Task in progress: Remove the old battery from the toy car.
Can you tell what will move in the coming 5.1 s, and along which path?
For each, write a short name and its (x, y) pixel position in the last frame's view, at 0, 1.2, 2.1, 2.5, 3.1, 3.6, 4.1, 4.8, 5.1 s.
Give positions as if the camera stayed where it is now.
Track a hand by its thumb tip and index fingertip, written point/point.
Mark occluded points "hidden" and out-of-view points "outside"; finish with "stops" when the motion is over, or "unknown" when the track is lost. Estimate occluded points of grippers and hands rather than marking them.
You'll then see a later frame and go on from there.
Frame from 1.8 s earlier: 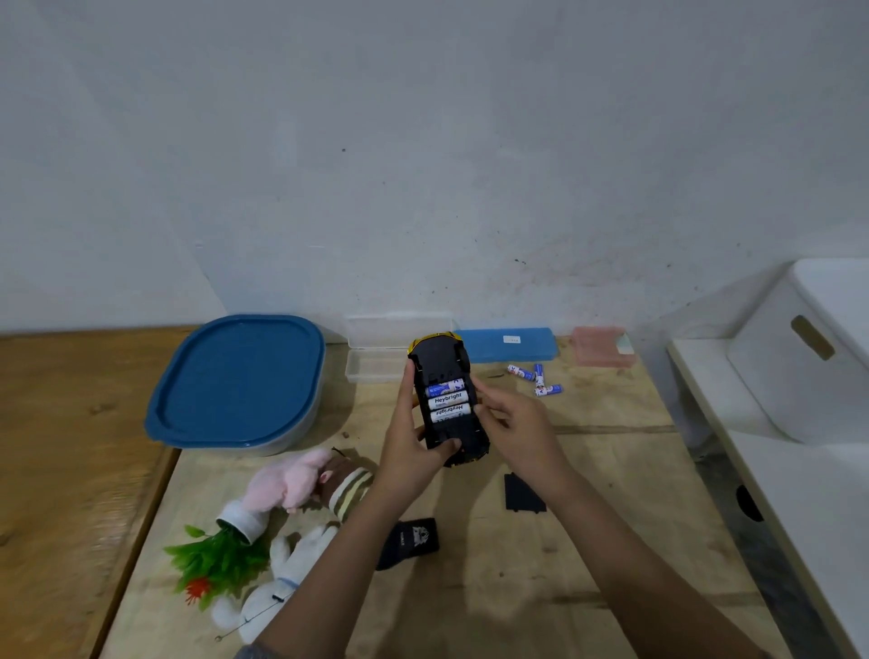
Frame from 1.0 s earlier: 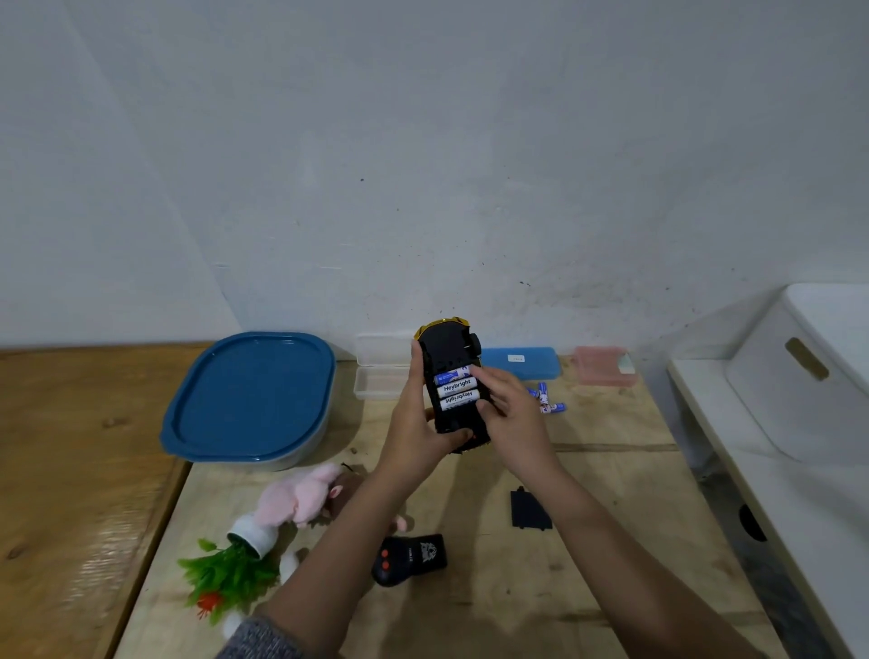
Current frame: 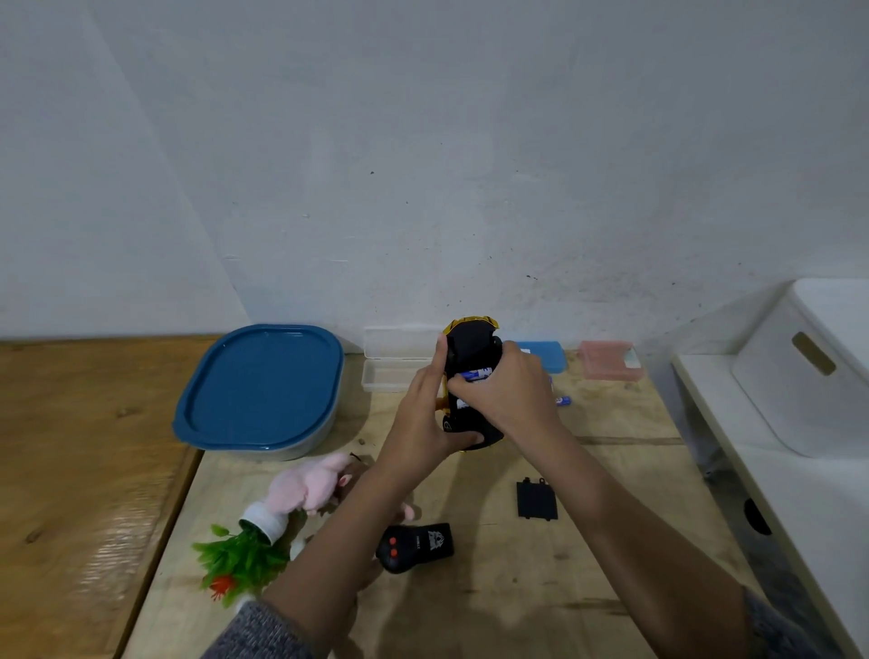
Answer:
gold toy car: (472, 383) (459, 367) (414, 357) (405, 353) (414, 373) (415, 360) (424, 359) stops
old blue and white battery: (474, 375) (474, 375) (474, 375) (350, 339) (379, 350) hidden hidden hidden hidden
left hand: (482, 435)/(437, 335) (482, 417)/(413, 327) (436, 403)/(368, 311) (427, 404)/(363, 309) (421, 419)/(378, 323) (421, 408)/(377, 307) (428, 408)/(388, 303) (431, 416)/(392, 309) (433, 416)/(394, 309)
right hand: (455, 374)/(488, 361) (478, 380)/(474, 348) (430, 364)/(430, 335) (418, 351)/(421, 337) (425, 357)/(416, 339) (471, 341)/(451, 356) (411, 355)/(441, 355) (409, 367)/(438, 376) (411, 367)/(439, 375)

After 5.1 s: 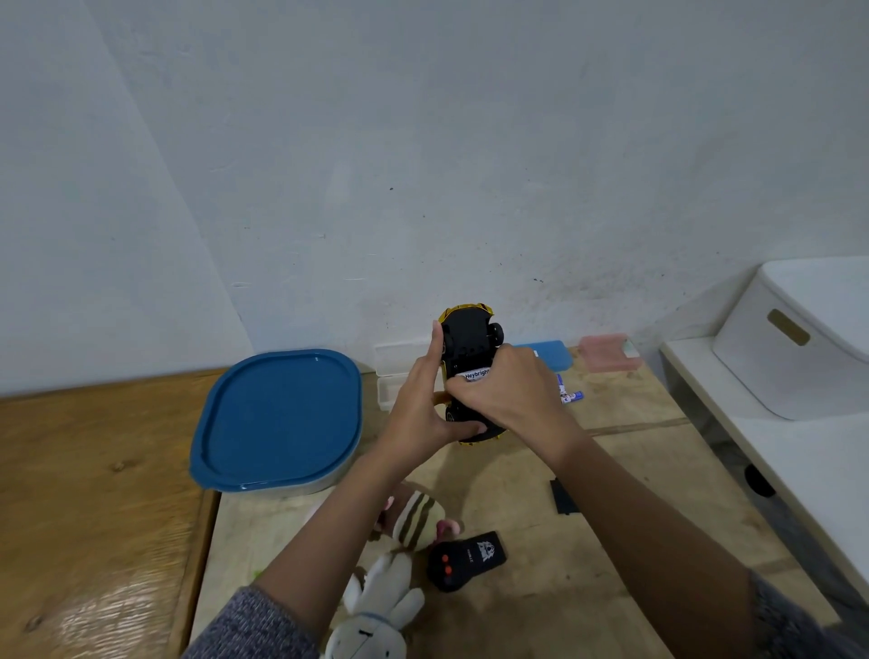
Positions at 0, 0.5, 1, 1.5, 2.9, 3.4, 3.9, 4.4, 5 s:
gold toy car: (471, 370) (467, 372) (469, 367) (467, 358) (476, 343) (463, 368) (445, 391) (448, 406) (464, 425)
old blue and white battery: (472, 375) (469, 375) (471, 377) (553, 321) (595, 378) hidden hidden hidden hidden
left hand: (485, 423)/(434, 321) (477, 420)/(426, 318) (486, 418)/(429, 312) (491, 408)/(416, 300) (452, 406)/(444, 333) (430, 421)/(437, 349) (405, 437)/(426, 368) (406, 445)/(432, 377) (414, 459)/(442, 393)
right hand: (459, 377)/(486, 381) (453, 372)/(469, 365) (465, 381)/(462, 366) (532, 319)/(535, 335) (588, 349)/(591, 362) (464, 352)/(461, 338) (436, 401)/(444, 368) (446, 416)/(465, 390) (465, 412)/(488, 403)

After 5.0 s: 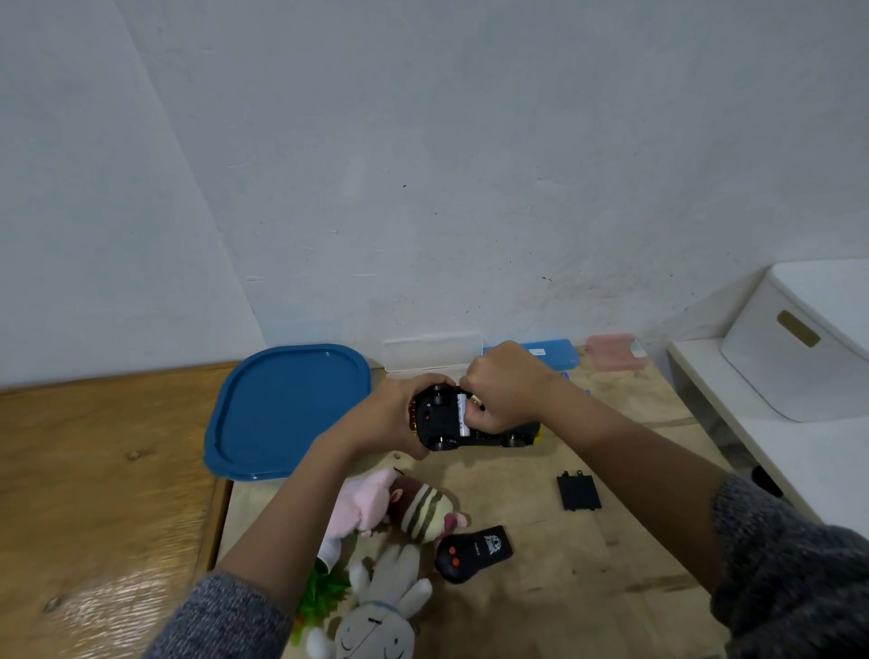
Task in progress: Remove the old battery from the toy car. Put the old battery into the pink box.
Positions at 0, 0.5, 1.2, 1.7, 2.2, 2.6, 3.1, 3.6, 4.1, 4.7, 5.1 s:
gold toy car: (474, 419) (470, 409) (473, 415) (473, 415) (468, 384) (493, 404) (523, 396) (500, 396) (508, 428) (524, 431) (520, 435)
old blue and white battery: (463, 414) (463, 414) (463, 414) (463, 414) (468, 385) (527, 389) (632, 345) (674, 393) (707, 402) (693, 386) (712, 351)
left hand: (424, 451)/(453, 387) (429, 443)/(452, 378) (434, 452)/(458, 386) (435, 456)/(456, 388) (453, 441)/(449, 369) (481, 461)/(482, 394) (523, 443)/(505, 379) (504, 438)/(518, 392) (521, 471)/(542, 425) (542, 438)/(506, 403) (574, 395)/(546, 365)
right hand: (475, 406)/(498, 397) (469, 416)/(476, 382) (476, 423)/(491, 392) (463, 429)/(468, 389) (458, 395)/(472, 390) (498, 412)/(509, 402) (549, 390)/(572, 391) (605, 421)/(605, 436) (622, 436)/(637, 448) (614, 416)/(618, 433) (636, 391)/(627, 396)

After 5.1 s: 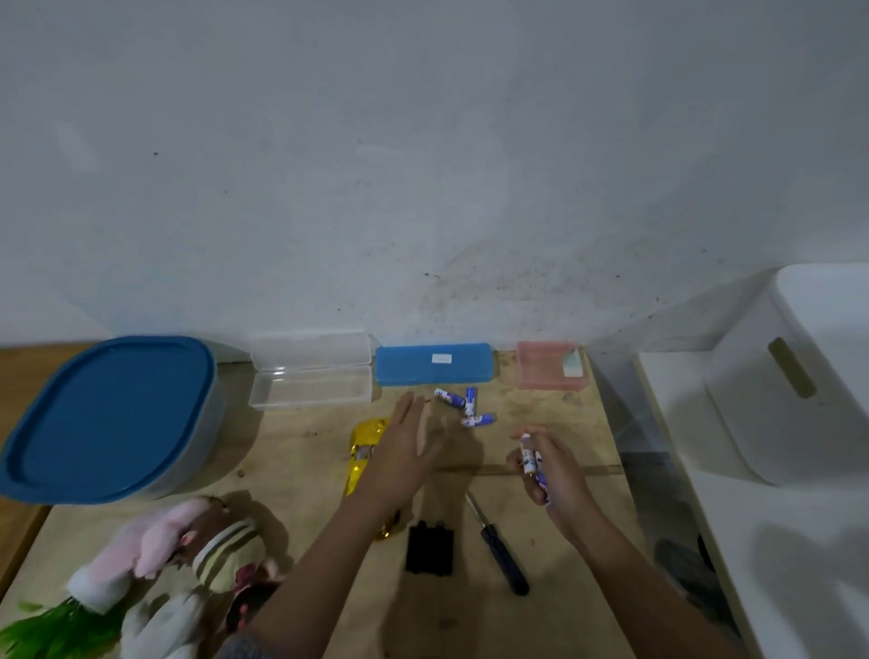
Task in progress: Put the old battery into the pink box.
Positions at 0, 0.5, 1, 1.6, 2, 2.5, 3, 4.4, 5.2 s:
old blue and white battery: (528, 455) hidden hidden hidden hidden (551, 365) (549, 358) hidden hidden
left hand: (441, 434)/(422, 388) (539, 378)/(533, 353) (531, 382)/(525, 357) (537, 372)/(536, 352) (544, 380)/(523, 352) (536, 395)/(518, 361) (535, 395)/(521, 358) (544, 381)/(536, 356) (533, 368)/(532, 339)
right hand: (526, 437)/(509, 444) (558, 366)/(555, 338) (549, 375)/(551, 374) (552, 353)/(567, 350) (557, 328)/(568, 332) (536, 374)/(538, 375) (530, 353)/(528, 357) (565, 388)/(564, 371) (567, 382)/(566, 364)

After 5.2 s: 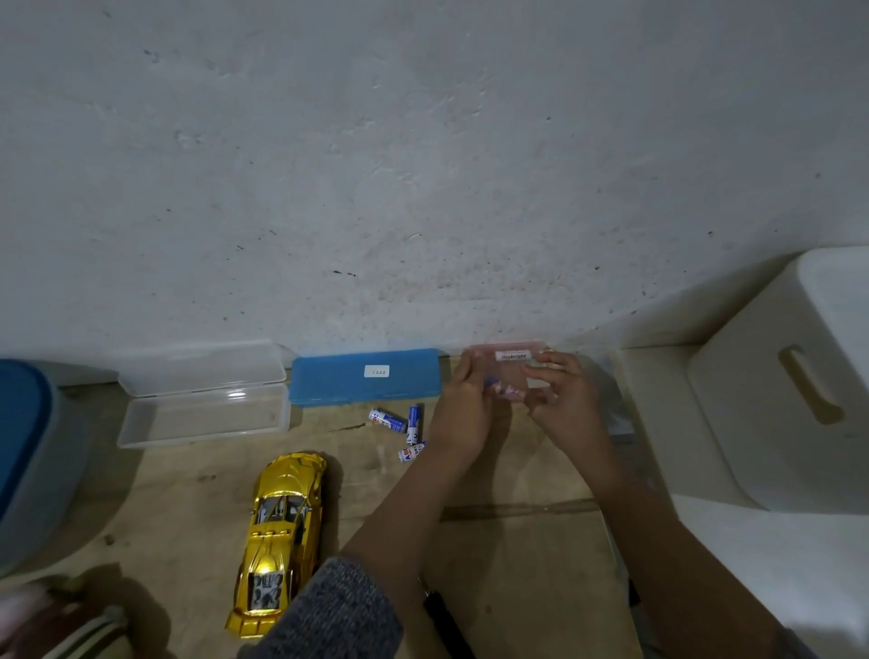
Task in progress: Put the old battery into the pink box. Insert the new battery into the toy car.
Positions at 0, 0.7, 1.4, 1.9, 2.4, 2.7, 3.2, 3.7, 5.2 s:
gold toy car: (278, 543) (278, 543) (195, 550) outside outside outside outside outside (197, 503)
new blue and white battery: (411, 452) (419, 450) (422, 453) (256, 456) (187, 428) (145, 425) (55, 448) outside (204, 461)
left hand: (491, 380)/(490, 342) (341, 553)/(289, 475) (230, 530)/(184, 446) outside/(118, 451) outside outside (8, 656)/outside outside (256, 564)/(171, 435)
right hand: (532, 393)/(531, 370) (428, 466)/(418, 436) (408, 464)/(411, 450) (227, 469)/(236, 430) (134, 451)/(156, 422) (95, 451)/(87, 431) outside outside (394, 447)/(388, 425)

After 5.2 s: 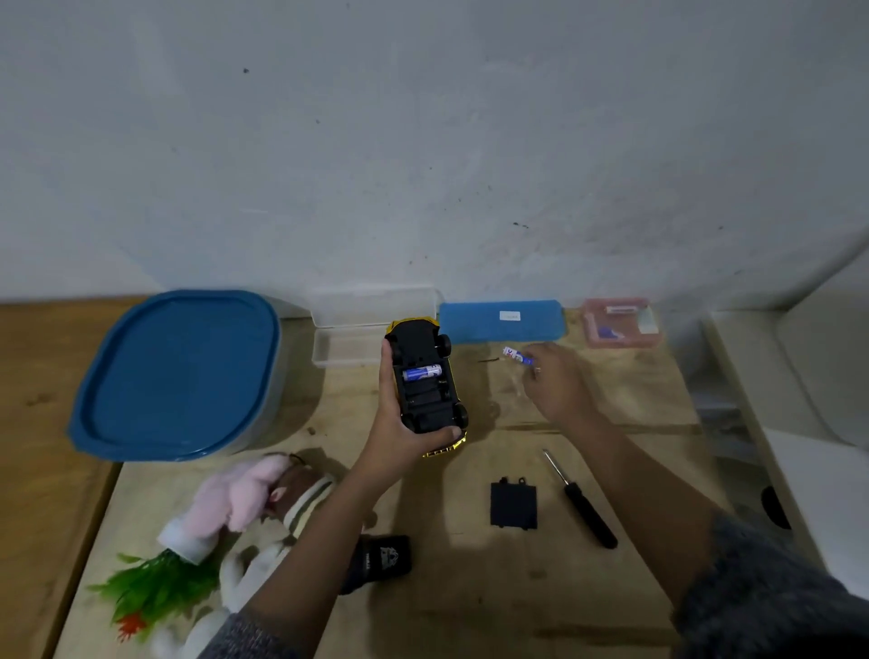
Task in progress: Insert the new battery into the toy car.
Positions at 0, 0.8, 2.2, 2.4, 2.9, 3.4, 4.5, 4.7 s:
gold toy car: (425, 385) (406, 388) (430, 368) (439, 376) (417, 365) (391, 367) (351, 393) (354, 420)
new blue and white battery: (517, 356) (433, 345) (413, 369) stops
new blue and white battery: (549, 361) (549, 361) (549, 361) (556, 354) (463, 347) (372, 403) (215, 545) (215, 545)
left hand: (456, 438)/(390, 342) (440, 442)/(370, 338) (451, 419)/(402, 323) (460, 426)/(412, 332) (439, 412)/(386, 324) (422, 429)/(352, 317) (380, 464)/(313, 333) (378, 483)/(323, 363)
right hand: (533, 373)/(524, 357) (423, 348)/(418, 334) (562, 359)/(567, 370) (542, 361)/(556, 374) (468, 350)/(458, 339) (402, 384)/(408, 365) (361, 385)/(376, 396) (487, 452)/(494, 434)

